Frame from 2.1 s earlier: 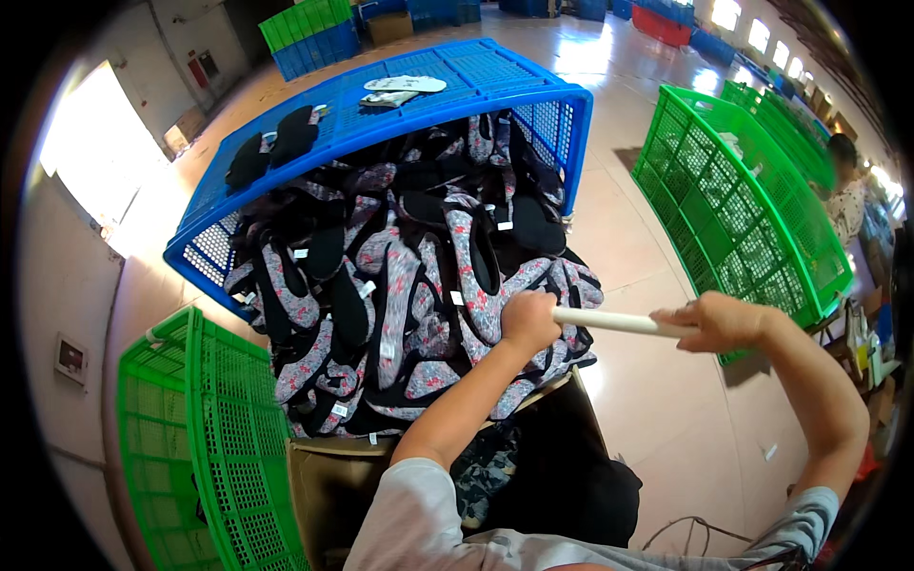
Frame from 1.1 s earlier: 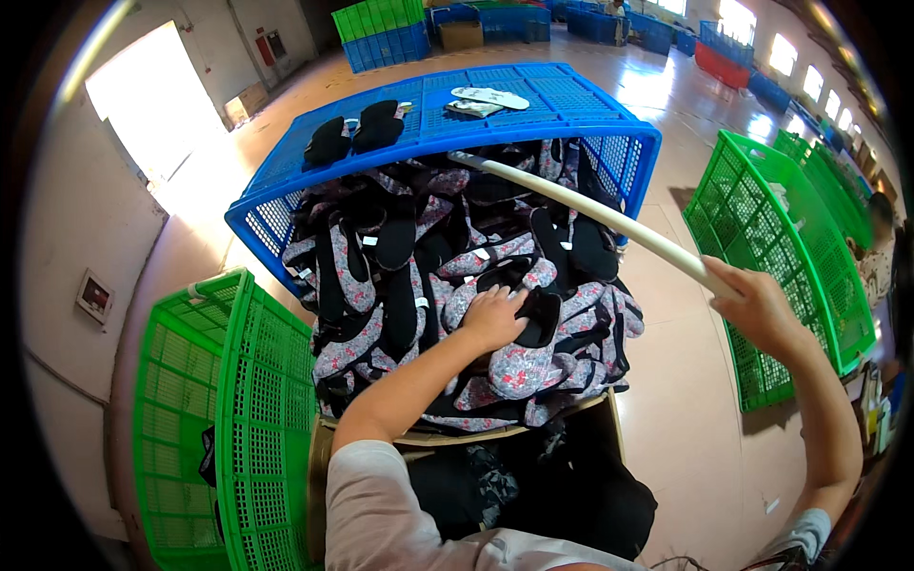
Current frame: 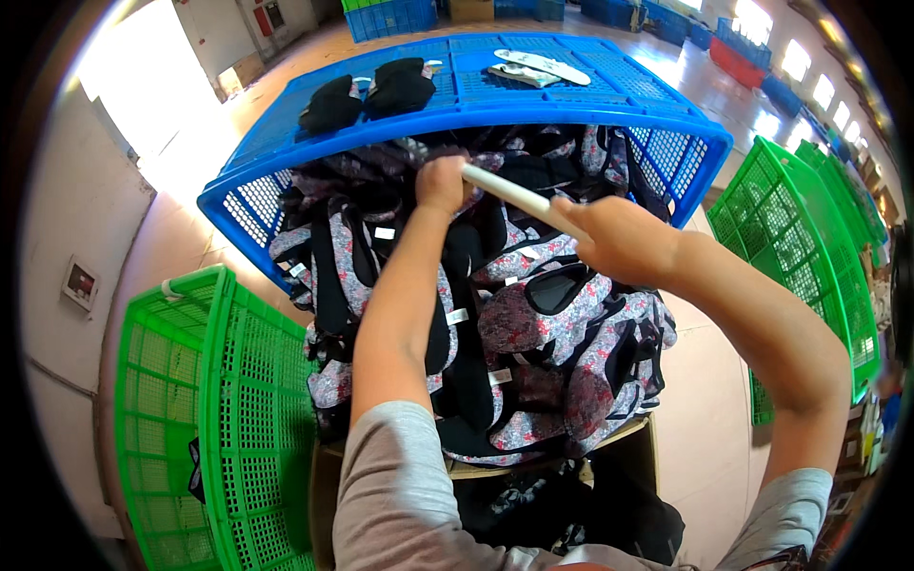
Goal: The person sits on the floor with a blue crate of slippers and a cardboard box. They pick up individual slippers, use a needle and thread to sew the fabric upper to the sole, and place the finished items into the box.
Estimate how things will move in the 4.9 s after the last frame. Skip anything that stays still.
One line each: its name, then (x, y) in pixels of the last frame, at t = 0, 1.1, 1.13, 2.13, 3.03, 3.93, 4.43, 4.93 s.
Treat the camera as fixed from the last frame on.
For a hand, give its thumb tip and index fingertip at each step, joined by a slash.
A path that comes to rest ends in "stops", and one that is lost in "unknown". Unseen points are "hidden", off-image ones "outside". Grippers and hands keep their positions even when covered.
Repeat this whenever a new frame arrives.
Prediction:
long white pole: (514, 196) (432, 240) (437, 248) (776, 453) (707, 511) stops
small thread snips with loop: hidden hidden hidden (641, 507) (641, 507) (624, 501) (697, 397) (654, 100)
left hand: (472, 173)/(463, 175) (424, 205)/(412, 217) (428, 210)/(417, 221) (547, 363)/(558, 347) (502, 358)/(515, 340) (360, 274)/(365, 247) (293, 192)/(284, 149) (280, 180)/(280, 155)
right hand: (587, 243)/(565, 207) (553, 305)/(525, 261) (563, 313)/(535, 267) (700, 523)/(708, 516) (601, 561)/(608, 567) (623, 504)/(622, 502) (700, 385)/(689, 380) (654, 130)/(635, 101)

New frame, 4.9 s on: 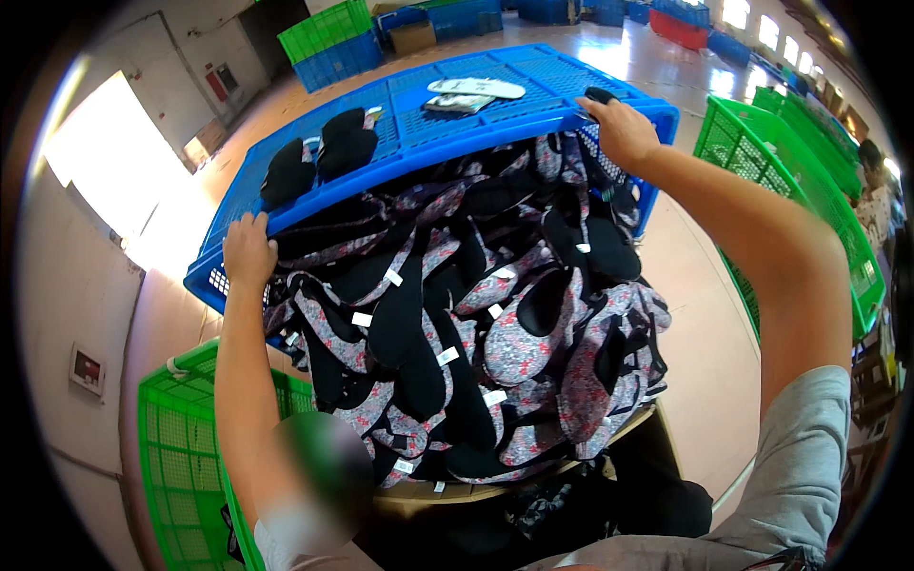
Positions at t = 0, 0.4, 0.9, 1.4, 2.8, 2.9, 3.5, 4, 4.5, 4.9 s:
blue plastic crate of slippers: (428, 157) (425, 162) (421, 182) (425, 193) (418, 198) (413, 193) (433, 194) (432, 219) (407, 204) (411, 204)
small thread snips with loop: (600, 97) (576, 97) hidden hidden hidden hidden hidden hidden hidden hidden
left hand: (267, 244)/(263, 220) (244, 242)/(243, 229) (249, 246)/(250, 238) (250, 256)/(253, 247) (224, 269)/(229, 246) (222, 268)/(226, 247) (260, 268)/(262, 257) (258, 309)/(258, 299) (203, 297)/(206, 279) (210, 290)/(211, 269)
right hand: (606, 126)/(582, 103) (576, 119)/(560, 105) (584, 118)/(575, 111) (602, 118)/(588, 109) (580, 156)/(564, 139) (581, 148)/(565, 132) (621, 116)/(608, 105) (616, 121)/(603, 108) (574, 171)/(558, 152) (572, 163)/(571, 157)

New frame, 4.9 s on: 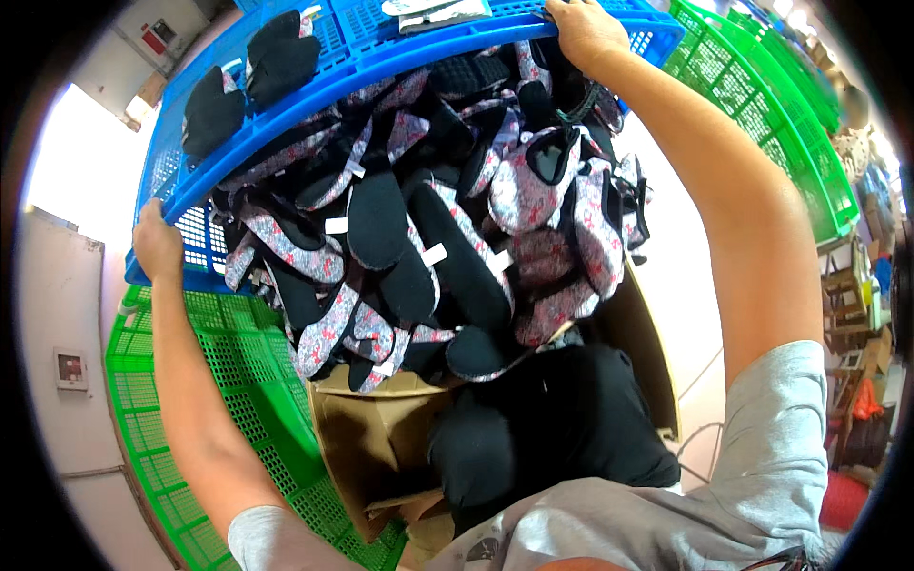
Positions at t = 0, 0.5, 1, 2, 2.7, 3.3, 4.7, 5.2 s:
blue plastic crate of slippers: (371, 89) (402, 52) (404, 51) (348, 49) (307, 72) (319, 59) (422, 39) (422, 39)
small thread snips with loop: hidden outside (637, 93) (630, 105) (636, 118) (628, 117) (674, 359) (655, 304)
left hand: (158, 222)/(156, 199) (168, 219)/(153, 202) (197, 278)/(186, 284) (219, 302)/(203, 295) (205, 281)/(201, 285) (207, 305)/(198, 298) (268, 447)/(244, 444) (631, 366)/(643, 351)
right hand: (561, 27)/(558, 23) (588, 17)/outside (630, 91)/(624, 76) (623, 87)/(628, 91) (628, 103)/(634, 106) (621, 104)/(627, 103) (671, 361)/(667, 354) (651, 296)/(650, 299)

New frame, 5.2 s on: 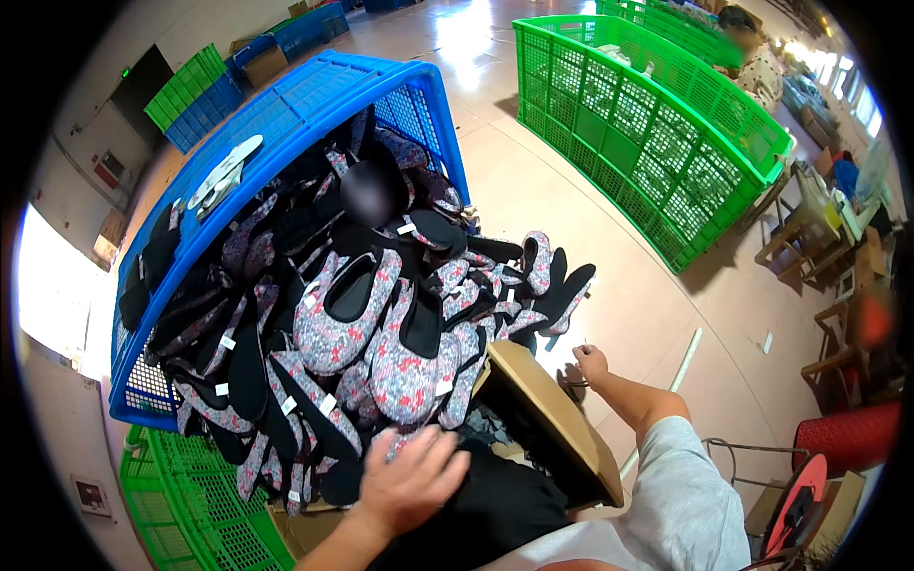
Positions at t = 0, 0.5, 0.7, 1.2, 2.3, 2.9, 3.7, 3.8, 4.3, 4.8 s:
small thread snips with loop: (583, 357) (576, 331) (565, 328) hidden hidden hidden hidden hidden hidden hidden
floral slipper with black sole: (570, 297) (570, 297) (572, 295) (585, 288) (558, 271) (563, 280) (439, 219) (332, 285) (303, 419) (287, 390)
floral slipper with black sole: (536, 263) (536, 263) (536, 263) (536, 263) (534, 263) (544, 268) (390, 247) (305, 323) (289, 440) (276, 417)
left hand: (450, 474)/(457, 459) (455, 426)/(460, 386) (427, 414)/(423, 373) (421, 422)/(424, 396) (431, 389)/(432, 356) (431, 390)/(433, 357) (394, 500)/(381, 463) (379, 505)/(363, 471) (340, 476)/(330, 465) (357, 515)/(310, 508)
right hand: (574, 351)/(577, 353) (565, 323)/(579, 325) (555, 320)/(568, 322) (574, 309)/(581, 304) (536, 284)/(557, 294) (534, 300)/(534, 305) (459, 310)/(468, 254) (405, 338)/(388, 286) (374, 432)/(330, 410) (354, 423)/(332, 383)

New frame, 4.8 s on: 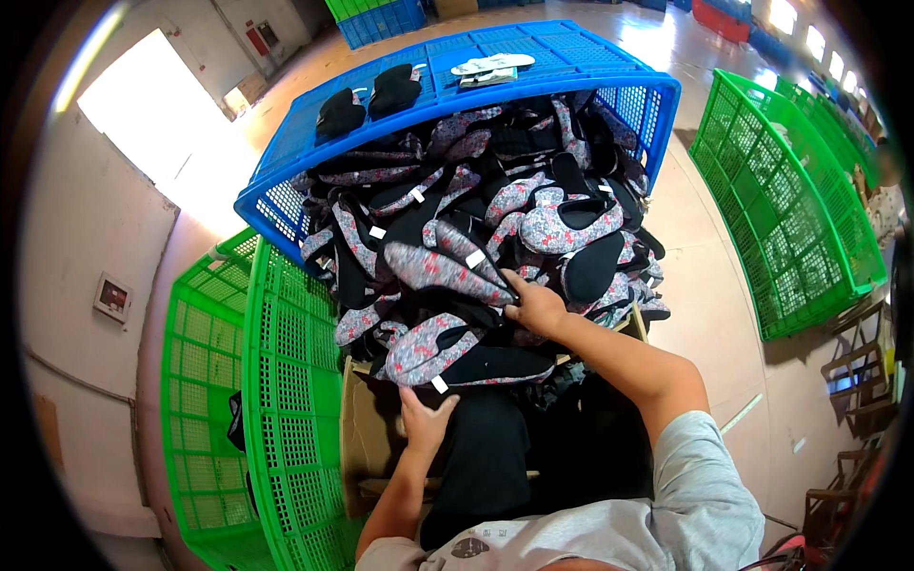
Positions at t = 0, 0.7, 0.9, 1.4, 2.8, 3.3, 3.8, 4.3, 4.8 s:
long white pole: (733, 423) (733, 423) (733, 423) (709, 438) (735, 271) (672, 216) (605, 102) (563, 62) (549, 63)
small thread snips with loop: hidden hidden hidden hidden hidden (669, 252) (611, 316) (600, 318) (598, 321)
floral slipper with black sole: (468, 257) (485, 225) stops
floral slipper with black sole: (443, 276) (489, 261) stops
left hand: (454, 399)/(410, 376) (523, 315)/(537, 273) (527, 329)/(534, 288) (515, 339)/(528, 321) (565, 341)/(571, 323) (651, 372)/(656, 358) (592, 182)/(585, 176) (531, 115)/(516, 100) (469, 110)/(469, 95)
right hand: (507, 313)/(504, 272) (711, 401)/(708, 403) (680, 438)/(677, 439) (653, 448)/(647, 451) (715, 344)/(719, 342) (647, 245)/(642, 250) (602, 307)/(596, 300) (581, 320)/(578, 313) (579, 326)/(574, 319)

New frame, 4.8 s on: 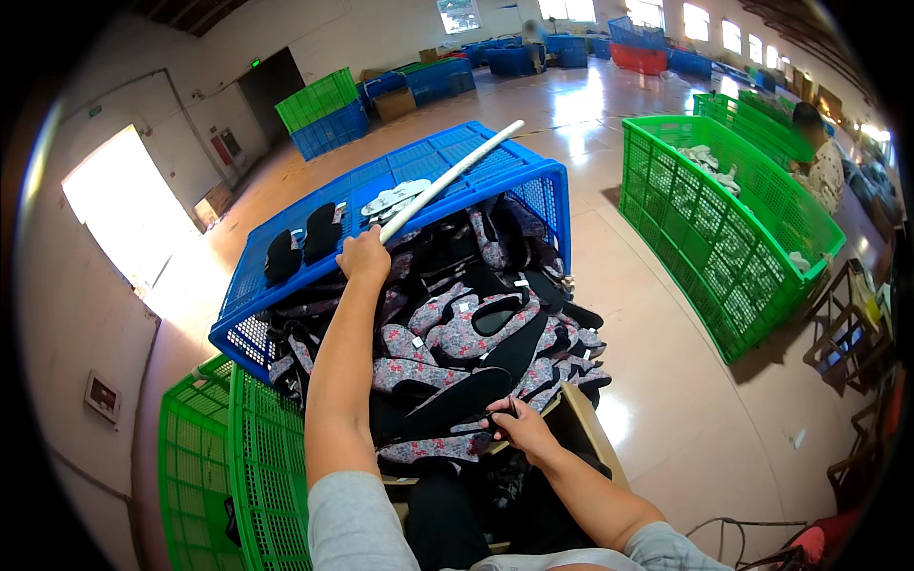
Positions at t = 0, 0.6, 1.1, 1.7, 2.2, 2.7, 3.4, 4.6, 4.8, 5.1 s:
long white pole: (436, 188) (424, 187) (439, 182) (465, 173) (462, 168) (465, 177) stops
small thread snips with loop: (511, 410) (499, 409) (497, 410) (497, 411) (498, 411) (502, 405) (553, 403) (532, 408) (555, 398) (566, 399)
left hand: (377, 246)/(377, 232) (403, 240)/(392, 240) (465, 211)/(451, 203) (506, 209)/(494, 200) (508, 204)/(480, 189) (504, 243)/(455, 211) (449, 445)/(447, 433) (465, 459)/(464, 432) (457, 456)/(459, 434) (478, 427)/(484, 405)
right hand: (493, 417)/(490, 411) (481, 420)/(477, 414) (480, 420)/(477, 415) (479, 422)/(476, 417) (479, 421)/(476, 416) (485, 418)/(482, 404) (536, 407)/(530, 398) (515, 420)/(512, 410) (532, 412)/(528, 400) (548, 408)/(541, 396)

